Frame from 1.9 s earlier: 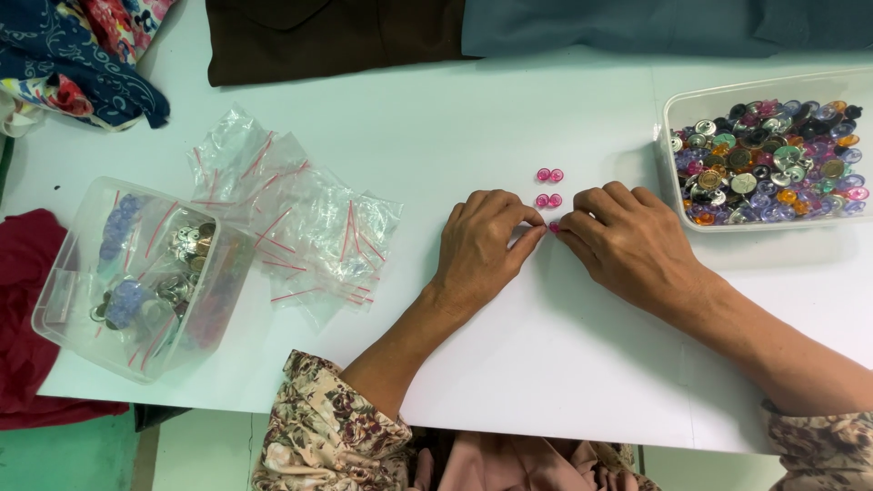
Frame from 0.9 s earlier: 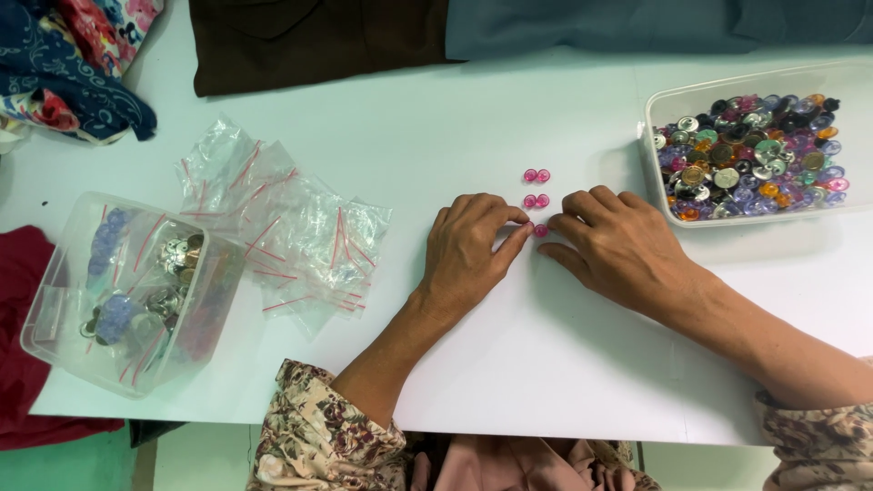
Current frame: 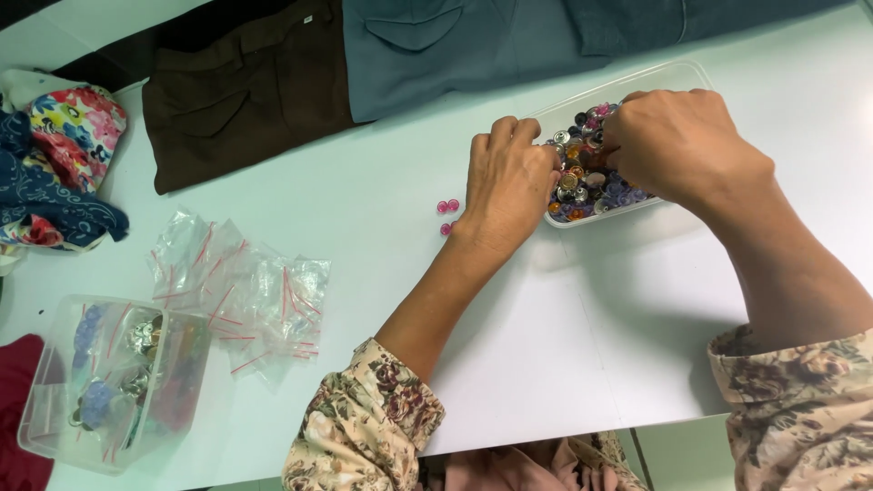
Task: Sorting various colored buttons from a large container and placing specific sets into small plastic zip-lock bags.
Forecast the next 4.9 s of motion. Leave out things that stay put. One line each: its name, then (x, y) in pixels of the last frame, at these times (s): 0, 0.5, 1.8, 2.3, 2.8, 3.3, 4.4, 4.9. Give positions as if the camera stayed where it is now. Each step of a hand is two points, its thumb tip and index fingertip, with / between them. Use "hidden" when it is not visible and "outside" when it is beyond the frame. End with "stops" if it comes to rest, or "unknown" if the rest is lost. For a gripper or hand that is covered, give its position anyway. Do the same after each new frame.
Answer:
pink translucent button: hidden hidden (569, 168) (474, 235) (450, 286) stops
pink translucent button: hidden hidden hidden (519, 206) (465, 282) stops
left hand: (556, 173)/(549, 174) (527, 172)/(541, 177) (563, 174)/(562, 168) (466, 241)/(461, 233) (443, 295)/(437, 282) (437, 294)/(427, 282) (427, 280)/(423, 270) (556, 177)/(553, 169)
right hand: (626, 149)/(639, 164) (649, 153)/(645, 168) (654, 149)/(651, 161) (522, 216)/(523, 200) (470, 284)/(466, 277) (459, 292)/(451, 279) (463, 290)/(456, 272) (632, 170)/(630, 161)

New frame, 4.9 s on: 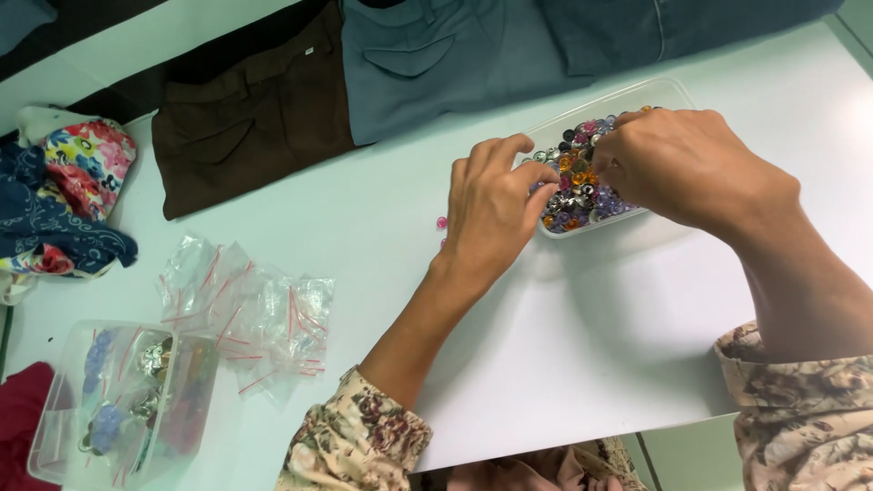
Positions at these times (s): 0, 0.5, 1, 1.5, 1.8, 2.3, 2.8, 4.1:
pink translucent button: hidden hidden hidden (551, 182) (466, 263) (445, 326) (446, 327) hidden
pink translucent button: hidden hidden hidden hidden (508, 257) (469, 320) (467, 319) (465, 314)
left hand: (550, 189)/(547, 182) (556, 187)/(552, 181) (553, 186)/(550, 178) (548, 188)/(551, 180) (464, 271)/(466, 264) (447, 331)/(442, 322) (448, 332)/(438, 322) (271, 332)/(271, 326)
right hand: (622, 181)/(620, 172) (618, 183)/(624, 187) (607, 178)/(616, 176) (581, 158)/(583, 177) (514, 263)/(510, 253) (467, 327)/(464, 315) (469, 330)/(466, 316) (322, 334)/(311, 330)

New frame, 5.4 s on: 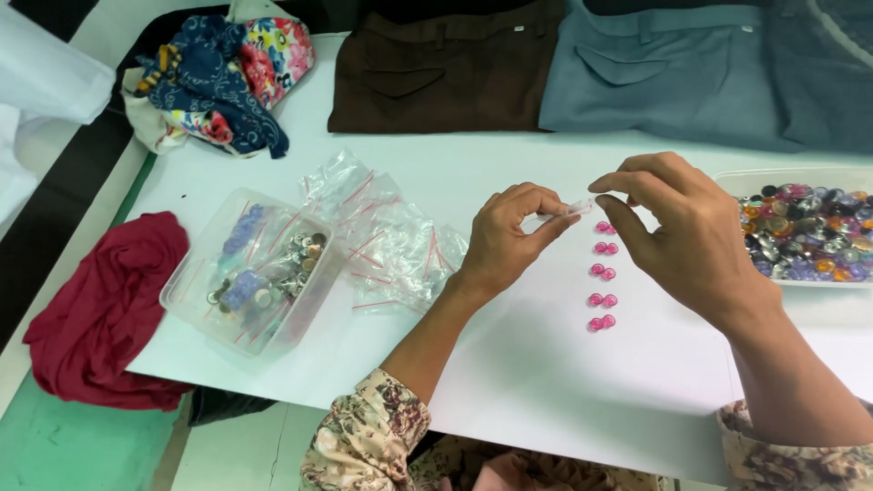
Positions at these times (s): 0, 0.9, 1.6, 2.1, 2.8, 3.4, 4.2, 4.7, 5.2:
pink translucent button: (602, 226) (602, 226) (602, 226) (602, 226) (602, 226) (612, 230) (603, 227) (546, 259) (546, 267)
small clear zip-lock bag: (569, 210) (570, 243) (564, 266) (560, 256) stops
left hand: (576, 220)/(567, 219) (581, 244)/(576, 241) (590, 290)/(605, 250) (585, 282)/(589, 238) stops
right hand: (607, 193)/(597, 186) (591, 256)/(597, 240) (588, 278)/(582, 270) (594, 274)/(589, 270) (620, 234)/(611, 223) (620, 232)/(612, 228) (615, 234)/(602, 224) (604, 251)/(583, 232) (617, 252)/(605, 248)

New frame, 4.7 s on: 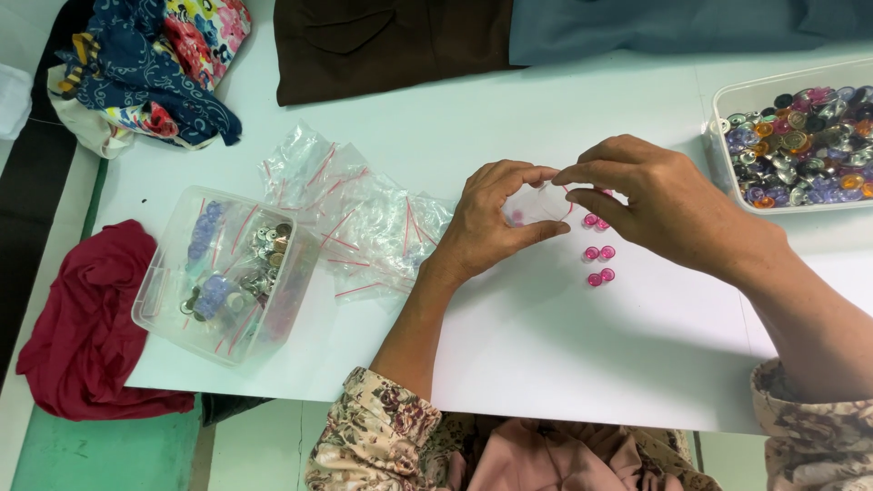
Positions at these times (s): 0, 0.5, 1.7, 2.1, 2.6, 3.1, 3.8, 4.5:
pink translucent button: (591, 220) (591, 220) (591, 220) (591, 220) (591, 220) (591, 220) (588, 218) (589, 194)
right hand: (578, 199)/(552, 180) (598, 195)/(586, 191) (603, 192)/(593, 198) (598, 184)/(587, 185) (579, 206)/(562, 189) (600, 221)/(591, 219) (601, 216)/(603, 227) (598, 199)/(592, 192)

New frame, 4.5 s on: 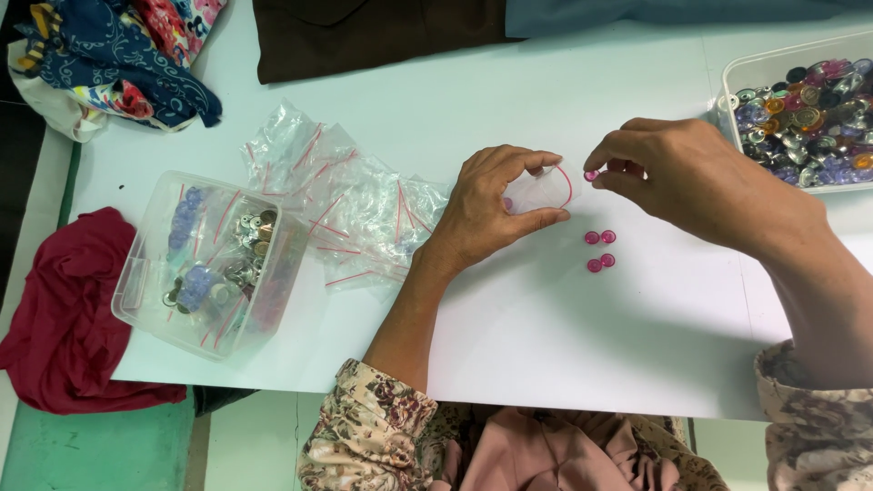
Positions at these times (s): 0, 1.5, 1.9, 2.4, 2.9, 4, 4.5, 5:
pink translucent button: (592, 237) (597, 237) (598, 236) (598, 203) hidden hidden hidden hidden
pink translucent button: (608, 237) hidden hidden (609, 199) hidden hidden hidden hidden
pink translucent button: (593, 265) (593, 265) (593, 265) (593, 265) (593, 265) (596, 255) (571, 195) hidden
pink translucent button: (607, 259) (607, 259) (607, 259) (607, 259) (607, 259) (608, 252) (582, 197) hidden
small clear zip-lock bag: (537, 190) (539, 193) (540, 193) (543, 198) (539, 193) (541, 195) (552, 203) (551, 201)
left hand: (565, 220)/(558, 164) (566, 221)/(558, 166) (565, 222)/(559, 168) (570, 228)/(565, 175) (568, 222)/(560, 168) (566, 224)/(560, 171) (579, 235)/(576, 178) (545, 178)/(576, 157)
right hand: (599, 180)/(592, 173) (601, 240)/(590, 251) (601, 238)/(592, 251) (601, 212)/(588, 202) (619, 253)/(597, 247) (594, 260)/(597, 273) (597, 206)/(577, 184) (605, 170)/(598, 137)

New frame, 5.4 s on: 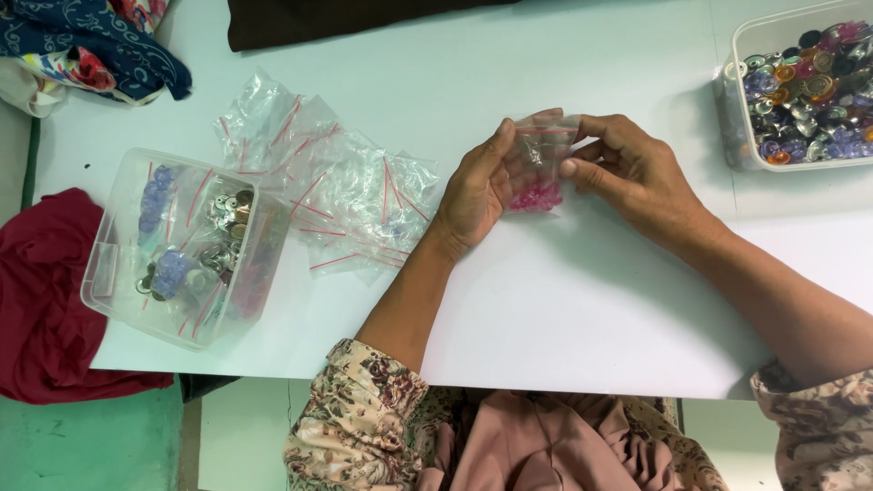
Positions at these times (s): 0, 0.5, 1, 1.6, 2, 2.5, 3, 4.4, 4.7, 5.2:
small clear zip-lock bag: (540, 165) (550, 163) (573, 143) (576, 134) (573, 132) (572, 129) (580, 137) (584, 131) (571, 137) (581, 151)
left hand: (510, 119)/(556, 111) (516, 132)/(569, 118) (574, 191)/(569, 127) (571, 184)/(566, 126) (565, 167)/(568, 158) (561, 163)/(564, 158) (562, 158)/(559, 149) (567, 167)/(559, 149) (569, 169)/(560, 148) (569, 170)/(558, 162)
right hand: (564, 165)/(567, 123) (549, 197)/(550, 169) (562, 174)/(567, 154) (573, 162)/(576, 150) (591, 155)/(589, 154) (587, 154)/(590, 163) (577, 158)/(583, 152) (578, 165)/(584, 154) (576, 165)/(580, 153) (607, 149)/(612, 107)

